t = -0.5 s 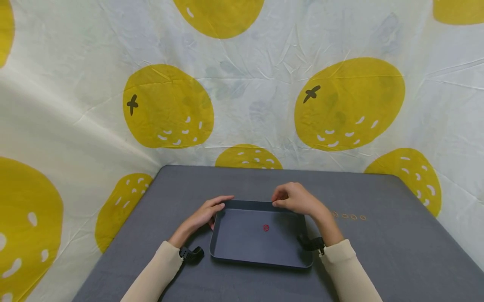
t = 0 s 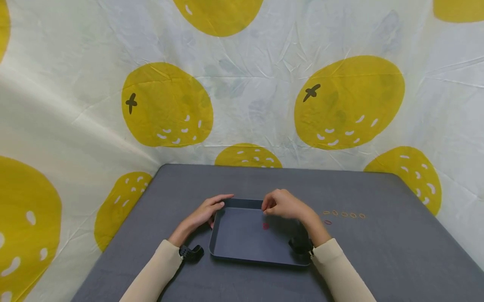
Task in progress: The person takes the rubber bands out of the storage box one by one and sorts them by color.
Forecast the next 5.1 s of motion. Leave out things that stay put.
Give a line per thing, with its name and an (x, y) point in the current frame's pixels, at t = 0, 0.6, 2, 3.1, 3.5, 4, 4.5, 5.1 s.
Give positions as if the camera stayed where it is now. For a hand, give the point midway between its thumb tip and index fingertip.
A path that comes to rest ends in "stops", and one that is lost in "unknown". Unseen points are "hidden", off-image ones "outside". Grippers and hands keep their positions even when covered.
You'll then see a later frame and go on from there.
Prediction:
red rubber band: hidden hidden (265, 226) (268, 220) (271, 216) (279, 214) (289, 213) (311, 211)
right hand: (269, 214) (271, 225) (272, 225) (274, 217) (277, 214) (284, 214) (294, 213) (316, 212)

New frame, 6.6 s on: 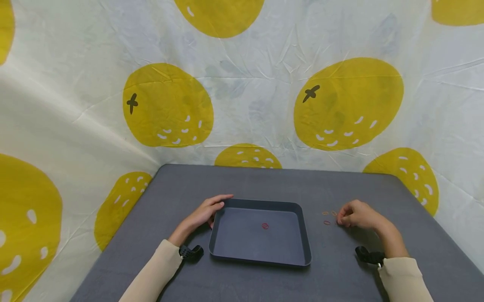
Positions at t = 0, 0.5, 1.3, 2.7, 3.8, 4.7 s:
right hand: (346, 224) (346, 225) (345, 224) (348, 221) (324, 210) (285, 205)

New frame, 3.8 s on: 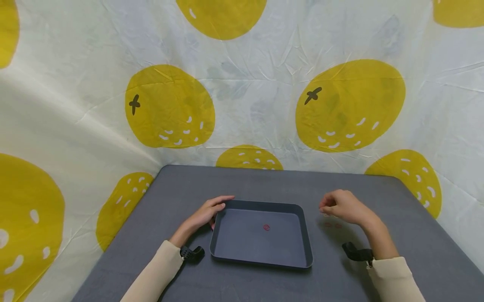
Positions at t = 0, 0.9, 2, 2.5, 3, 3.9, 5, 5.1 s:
right hand: (326, 213) (286, 207) (273, 224) stops

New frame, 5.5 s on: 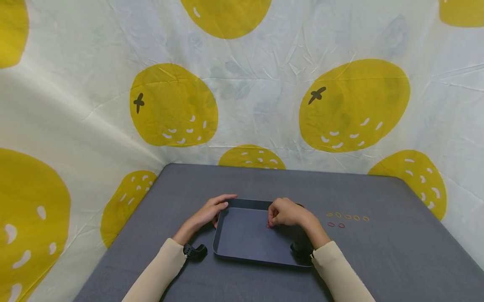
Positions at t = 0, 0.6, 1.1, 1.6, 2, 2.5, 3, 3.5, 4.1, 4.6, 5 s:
red rubber band: (270, 225) (271, 224) (273, 222) (276, 219) (285, 219) (301, 222) (324, 224) (346, 225) (352, 227) stops
right hand: (276, 225) (278, 222) (279, 219) (282, 216) (291, 217) (306, 221) (332, 223) (355, 223) (360, 228) stops

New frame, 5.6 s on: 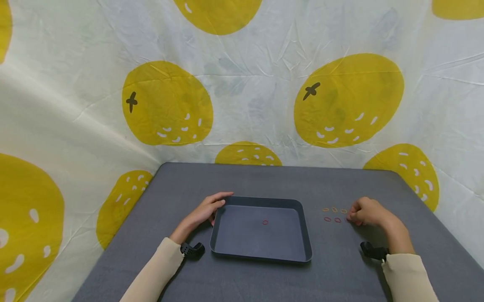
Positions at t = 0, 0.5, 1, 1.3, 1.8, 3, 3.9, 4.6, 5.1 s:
right hand: (356, 220) (356, 220) (354, 218) (349, 216) (343, 214) (335, 214) (329, 215) (322, 215) (313, 214)

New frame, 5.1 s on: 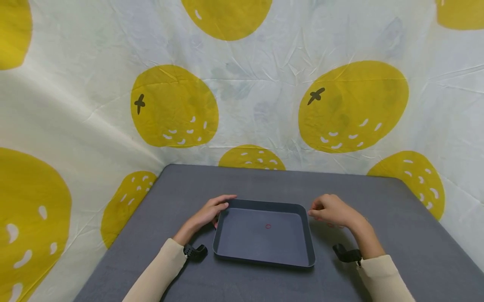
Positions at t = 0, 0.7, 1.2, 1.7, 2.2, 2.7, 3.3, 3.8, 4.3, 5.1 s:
right hand: (316, 218) (306, 217) (301, 217) (286, 213) (272, 214) (270, 220) (274, 224) stops

